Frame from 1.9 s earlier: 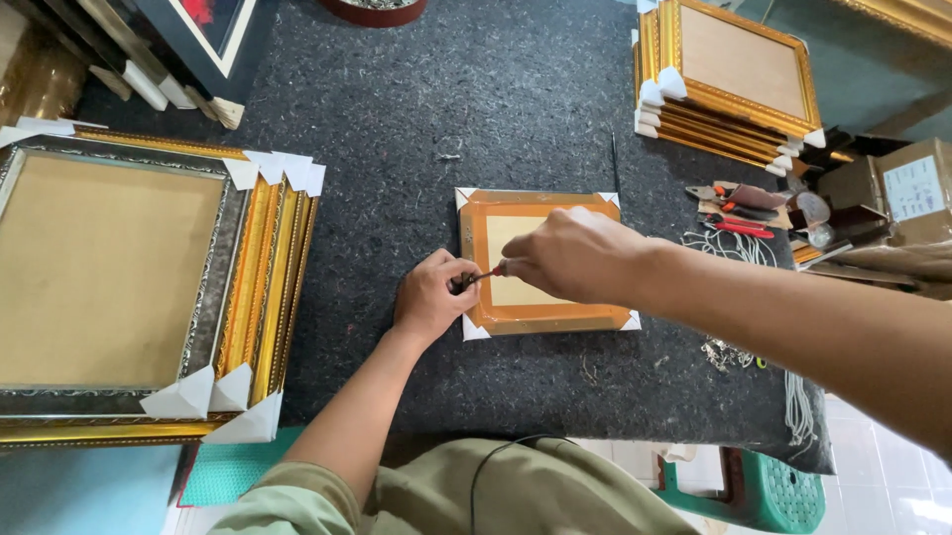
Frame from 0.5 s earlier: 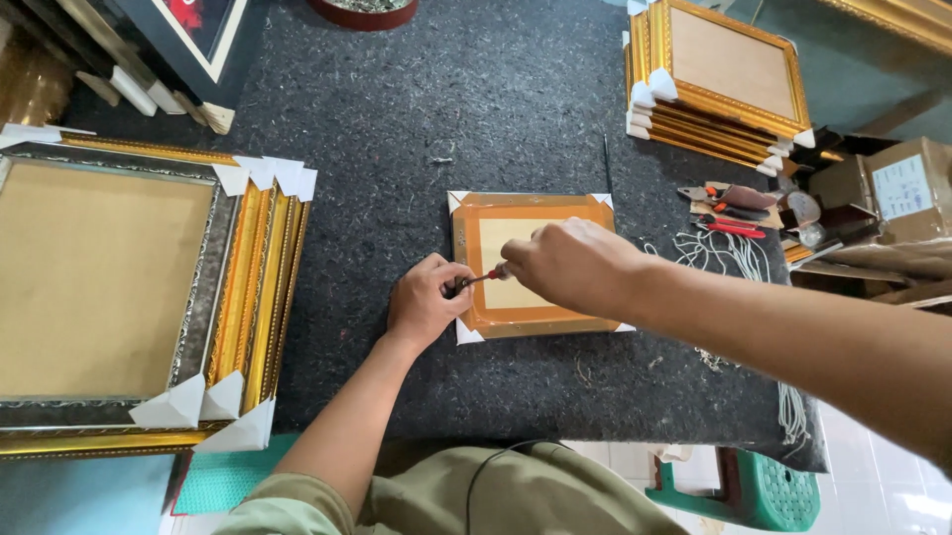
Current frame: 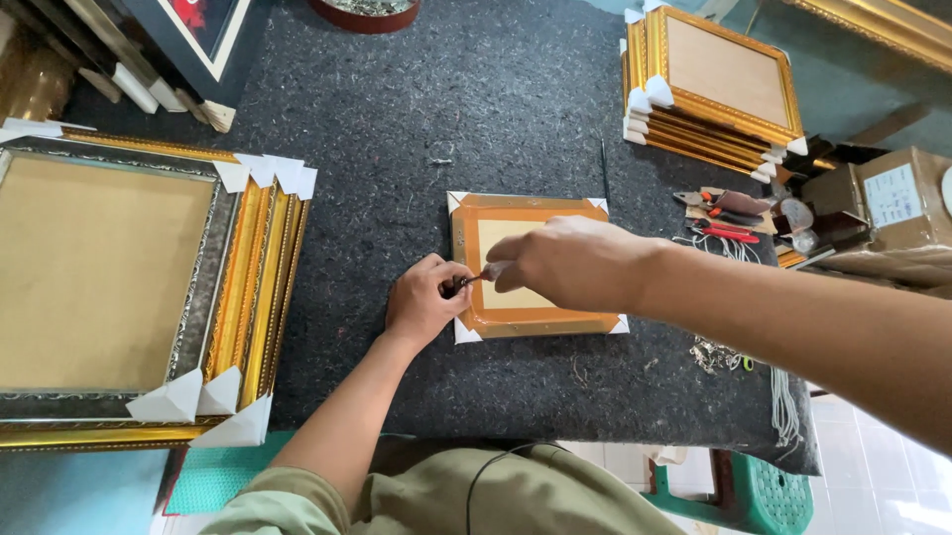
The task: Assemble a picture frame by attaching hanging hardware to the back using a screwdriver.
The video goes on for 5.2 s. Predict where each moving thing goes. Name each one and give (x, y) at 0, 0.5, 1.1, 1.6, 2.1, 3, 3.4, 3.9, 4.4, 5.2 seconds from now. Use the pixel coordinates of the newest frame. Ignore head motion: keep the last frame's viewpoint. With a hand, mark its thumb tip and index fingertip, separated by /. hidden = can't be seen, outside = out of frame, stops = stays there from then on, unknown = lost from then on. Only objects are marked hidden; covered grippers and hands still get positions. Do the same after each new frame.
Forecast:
small red-handled screwdriver: (492, 272) (495, 263) (495, 270) (471, 274) (478, 268) (463, 274) (478, 261) (468, 271) (465, 279) (471, 253)
left hand: (467, 290)/(470, 281) (467, 292)/(471, 277) (470, 291)/(470, 281) (467, 288)/(465, 279) (467, 291)/(469, 280) (467, 287)/(466, 280) (465, 290)/(462, 277) (463, 290)/(462, 280) (463, 292)/(462, 280) (455, 293)/(449, 270)
right hand: (533, 274)/(506, 289) (505, 259)/(532, 245) (497, 263)/(537, 267) (477, 258)/(498, 268) (514, 260)/(511, 271) (479, 258)/(495, 269) (508, 255)/(486, 240) (475, 258)/(509, 275) (506, 302)/(493, 292) (520, 256)/(483, 258)

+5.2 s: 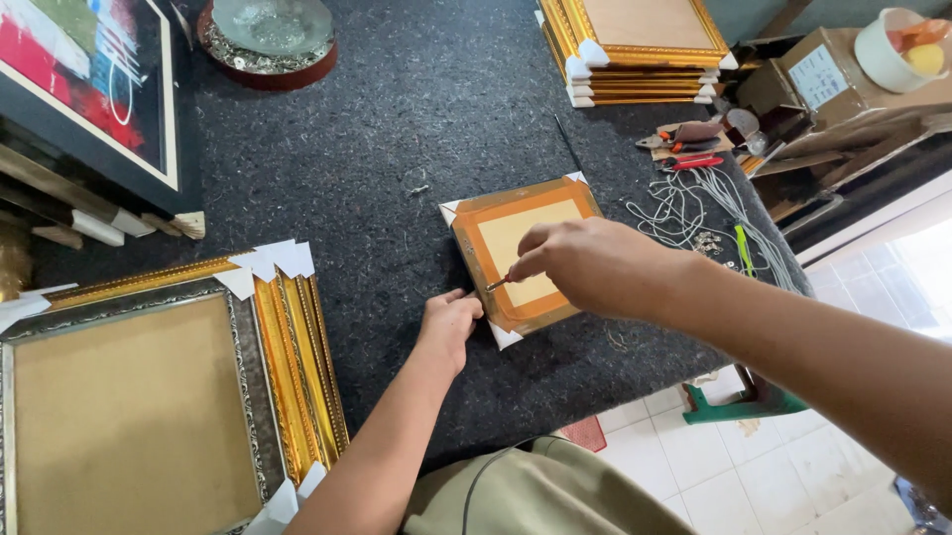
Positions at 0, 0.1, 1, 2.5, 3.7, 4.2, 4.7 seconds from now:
small red-handled screwdriver: (510, 278) (522, 275) (530, 282) (511, 293) stops
left hand: (486, 311)/(468, 290) (497, 309)/(485, 282) (503, 306)/(480, 294) (501, 302)/(480, 290) (500, 302)/(479, 289) (498, 303)/(477, 290) (500, 306)/(456, 273)
right hand: (557, 265)/(521, 277) (563, 260)/(528, 267) (556, 279)/(537, 249) (556, 273)/(533, 299) (510, 277)/(541, 268) (541, 267)/(538, 268) (548, 279)/(534, 293)

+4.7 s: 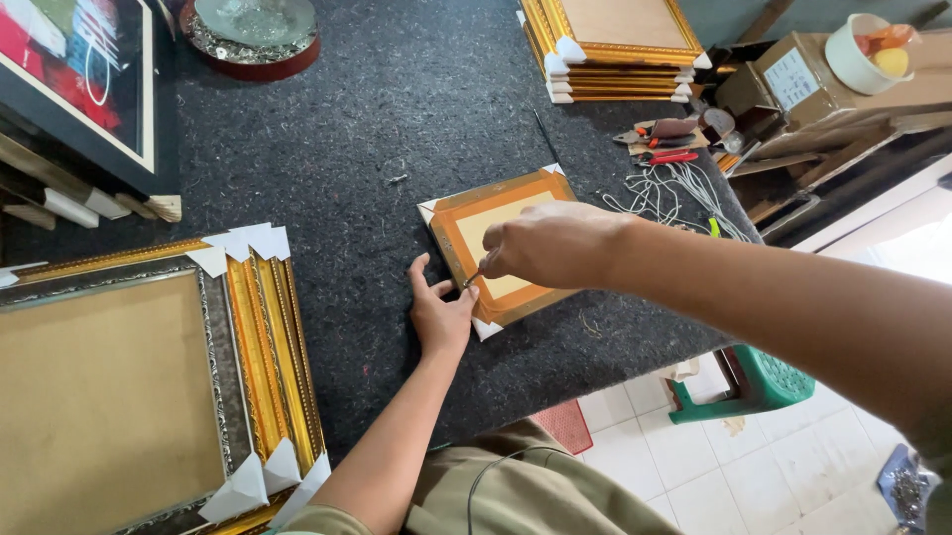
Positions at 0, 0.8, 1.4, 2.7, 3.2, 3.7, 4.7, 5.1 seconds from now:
left hand: (473, 291)/(430, 260) (479, 292)/(477, 280) (476, 292)/(474, 280) stops
right hand: (512, 256)/(500, 271) (507, 254)/(499, 269) (486, 247)/(486, 255) (484, 247)/(473, 231) (472, 234)/(504, 241) (499, 269)/(501, 266) (472, 263)/(499, 242) (493, 265)/(499, 271)

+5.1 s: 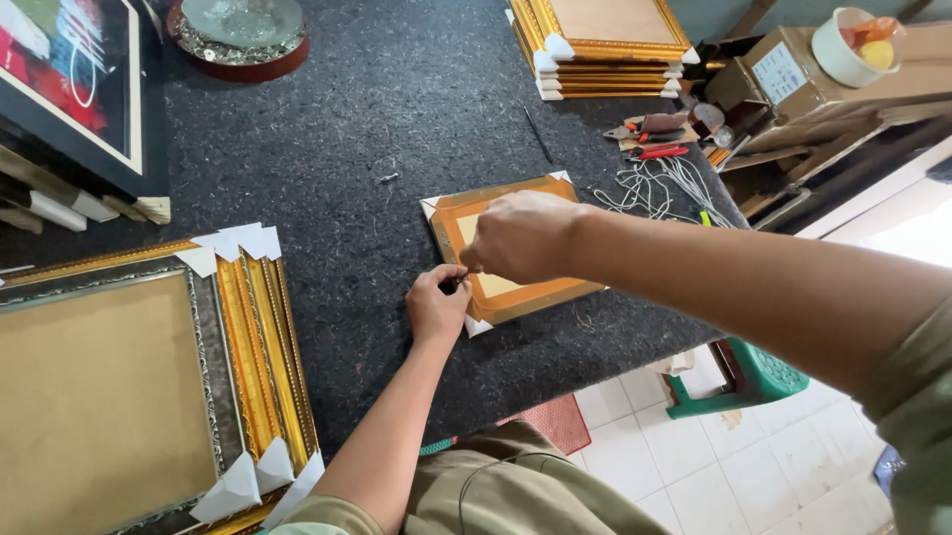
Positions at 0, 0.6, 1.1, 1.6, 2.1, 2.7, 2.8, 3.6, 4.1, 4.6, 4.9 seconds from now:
small red-handled screwdriver: (469, 270) (465, 274) (476, 263) (487, 258) (470, 274) (459, 274) (459, 271) (468, 263) (455, 273) (466, 266) (462, 274)
right hand: (484, 259)/(491, 265) (486, 258)/(488, 267) (485, 258)/(461, 232) (477, 246)/(508, 243) (479, 259)/(504, 256) (475, 258)/(482, 265) (463, 256)/(484, 258) (467, 265)/(472, 262) (473, 261)/(478, 270) (478, 261)/(465, 247) (476, 263)/(499, 266)

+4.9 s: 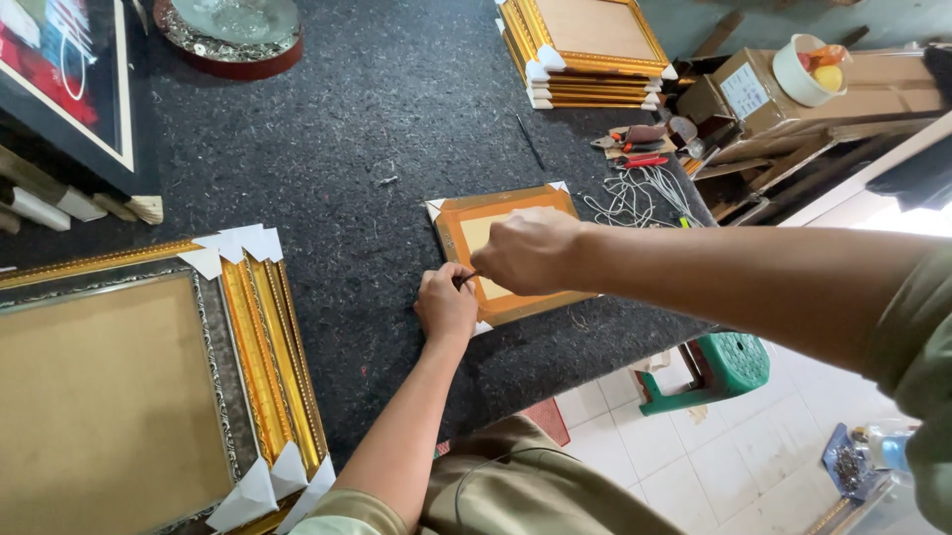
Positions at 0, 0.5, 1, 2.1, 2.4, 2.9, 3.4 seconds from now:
right hand: (488, 264)/(509, 267) (495, 272)/(498, 268) (480, 269)/(513, 255) (458, 247)/(463, 261) (474, 251)/(500, 248) (482, 256)/(481, 263) (487, 276)/(487, 284)

